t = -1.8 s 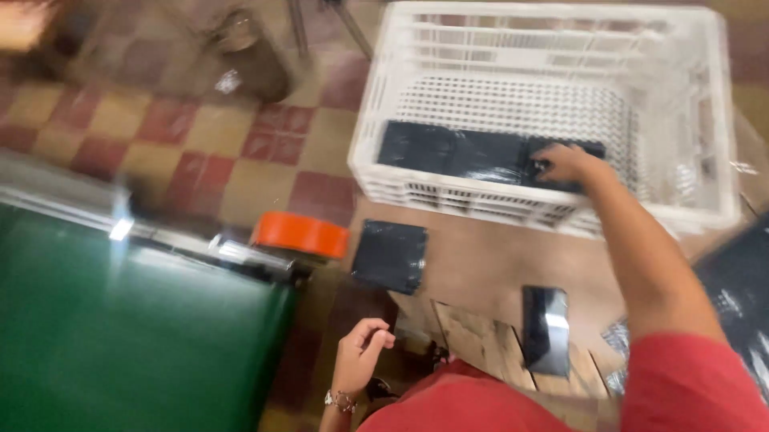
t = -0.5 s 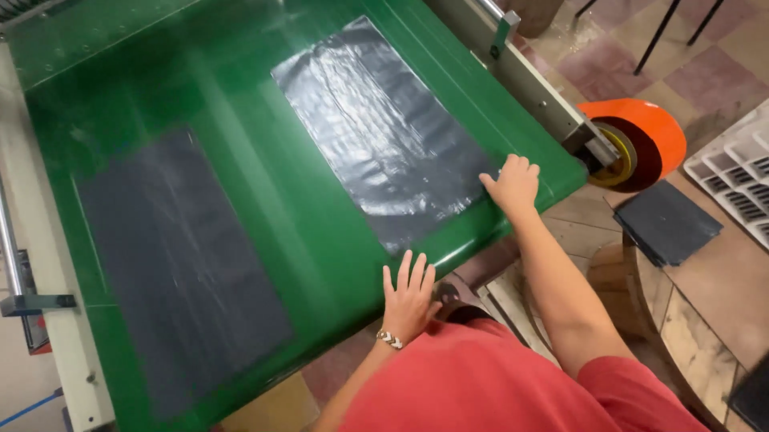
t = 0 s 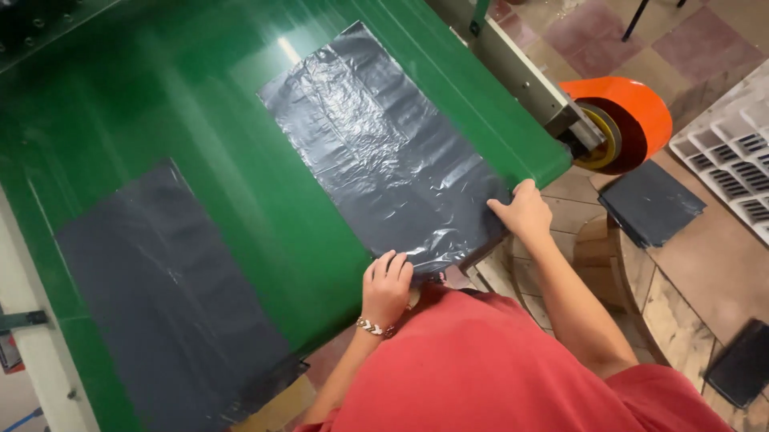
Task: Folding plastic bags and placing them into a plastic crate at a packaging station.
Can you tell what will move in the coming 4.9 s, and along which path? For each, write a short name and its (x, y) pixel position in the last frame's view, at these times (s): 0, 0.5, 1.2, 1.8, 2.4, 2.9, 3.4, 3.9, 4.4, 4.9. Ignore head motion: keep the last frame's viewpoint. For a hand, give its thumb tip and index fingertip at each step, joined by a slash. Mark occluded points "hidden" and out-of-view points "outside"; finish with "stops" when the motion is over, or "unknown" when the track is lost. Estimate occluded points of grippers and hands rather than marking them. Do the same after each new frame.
black plastic bag: (384, 156) (385, 172) (359, 151) (358, 146) (364, 156) (369, 161) (398, 173) (408, 159) (399, 157) (399, 157)
left hand: (404, 273)/(408, 265) (387, 269)/(386, 254) (276, 135)/(271, 142) (283, 138)/(325, 133) (324, 178)/(302, 167) (364, 211)/(331, 181) (376, 167)/(385, 188) (377, 149)/(367, 161) (243, 338)/(240, 339) outside
right hand: (490, 203)/(517, 197) (511, 163)/(498, 166) (358, 72)/(371, 51) (366, 86)/(361, 69) (403, 147)/(394, 130) (394, 131)/(396, 90) (407, 215)/(405, 216) (430, 163)/(423, 162) (363, 293)/(342, 286) (236, 393)/(220, 398)

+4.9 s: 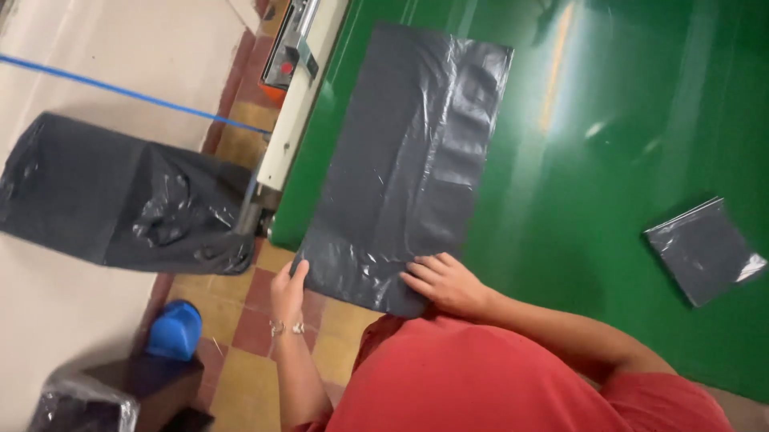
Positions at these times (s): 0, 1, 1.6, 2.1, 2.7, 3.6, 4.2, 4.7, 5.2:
black plastic bag: (406, 168) (428, 126) (408, 136) (414, 143) (419, 149) (436, 168) (686, 242) (674, 243) outside
left hand: (307, 257)/(303, 256) (397, 61)/(388, 40) (331, 65)/(359, 82) (415, 133)/(413, 93) (366, 180)/(356, 175) (446, 149)/(435, 142) (715, 226)/(685, 217) (699, 228)/(682, 207) outside
right hand: (420, 288)/(404, 278) (479, 74)/(506, 47) (467, 148)/(458, 128) (401, 128)/(421, 93) (381, 190)/(378, 155) (458, 182)/(460, 178) (728, 283)/outside (723, 280)/outside outside

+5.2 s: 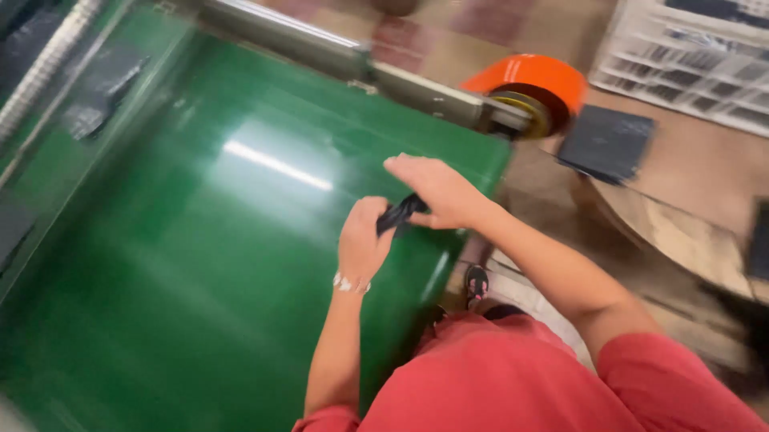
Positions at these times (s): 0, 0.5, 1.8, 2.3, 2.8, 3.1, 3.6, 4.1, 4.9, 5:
black plastic bag: (400, 215) (581, 202) outside outside outside hidden hidden hidden hidden hidden
left hand: (394, 219)/(387, 210) (522, 217)/(519, 203) (737, 67)/outside outside (628, 169)/(594, 133) (502, 324)/(466, 301) outside (388, 425)/(358, 409) (344, 388)/(344, 382) (339, 395)/(340, 389)
right hand: (407, 221)/(390, 168) (616, 191)/(615, 184) outside outside (681, 204)/(662, 203) (556, 235)/(542, 232) (422, 372)/(412, 364) (395, 311)/(385, 303) (387, 267)/(383, 261) (387, 273)/(383, 267)

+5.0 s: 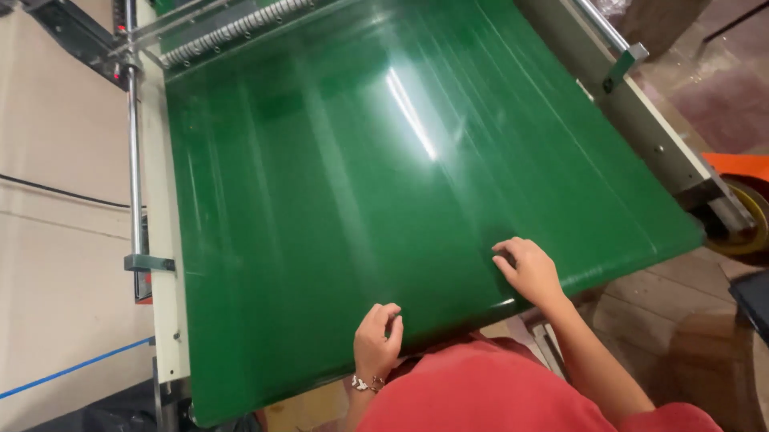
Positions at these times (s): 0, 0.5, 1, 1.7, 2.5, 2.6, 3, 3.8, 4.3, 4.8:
black plastic bag: hidden hidden (392, 82) (392, 82) (509, 177) (514, 184) (485, 207) (469, 195) (484, 218) (490, 219)
left hand: (395, 317)/(400, 313) (374, 339)/(377, 339) (402, 338)/(402, 335) (481, 329)/(493, 297) (491, 309)/(486, 300) (483, 311)/(479, 309) (409, 194)/(407, 193) (432, 181)/(454, 184) (385, 230)/(407, 223) (489, 229)/(469, 201)
right hand: (498, 258)/(496, 252) (478, 293)/(478, 287) (515, 287)/(521, 277) (582, 246)/(624, 238) (631, 238)/(623, 217) (647, 260)/(624, 233) (538, 149)/(545, 133) (494, 139)/(492, 130) (556, 219)/(551, 214) (463, 221)/(465, 188)

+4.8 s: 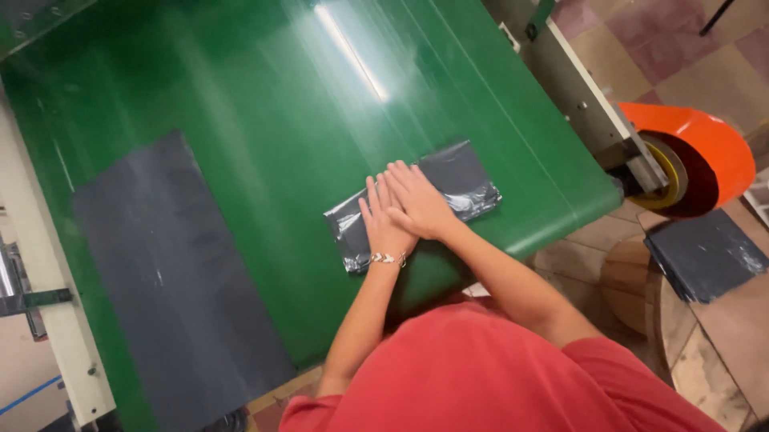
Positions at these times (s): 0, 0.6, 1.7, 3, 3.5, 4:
black plastic bag: (415, 206) (413, 202) (442, 189) (416, 204) stops
black plastic bag: (180, 286) (180, 286) (180, 286) (129, 259) (174, 212) (149, 216)
left hand: (416, 214)/(393, 185) (390, 259)/(384, 255) (411, 191)/(397, 191) (64, 309)/(55, 307) (80, 182)/(77, 184) (43, 220)/(113, 207)
right hand: (386, 211)/(385, 174) (401, 266)/(387, 235) (412, 229)/(409, 191) (189, 260)/(177, 252) (156, 145)/(155, 121) (144, 167)/(136, 161)

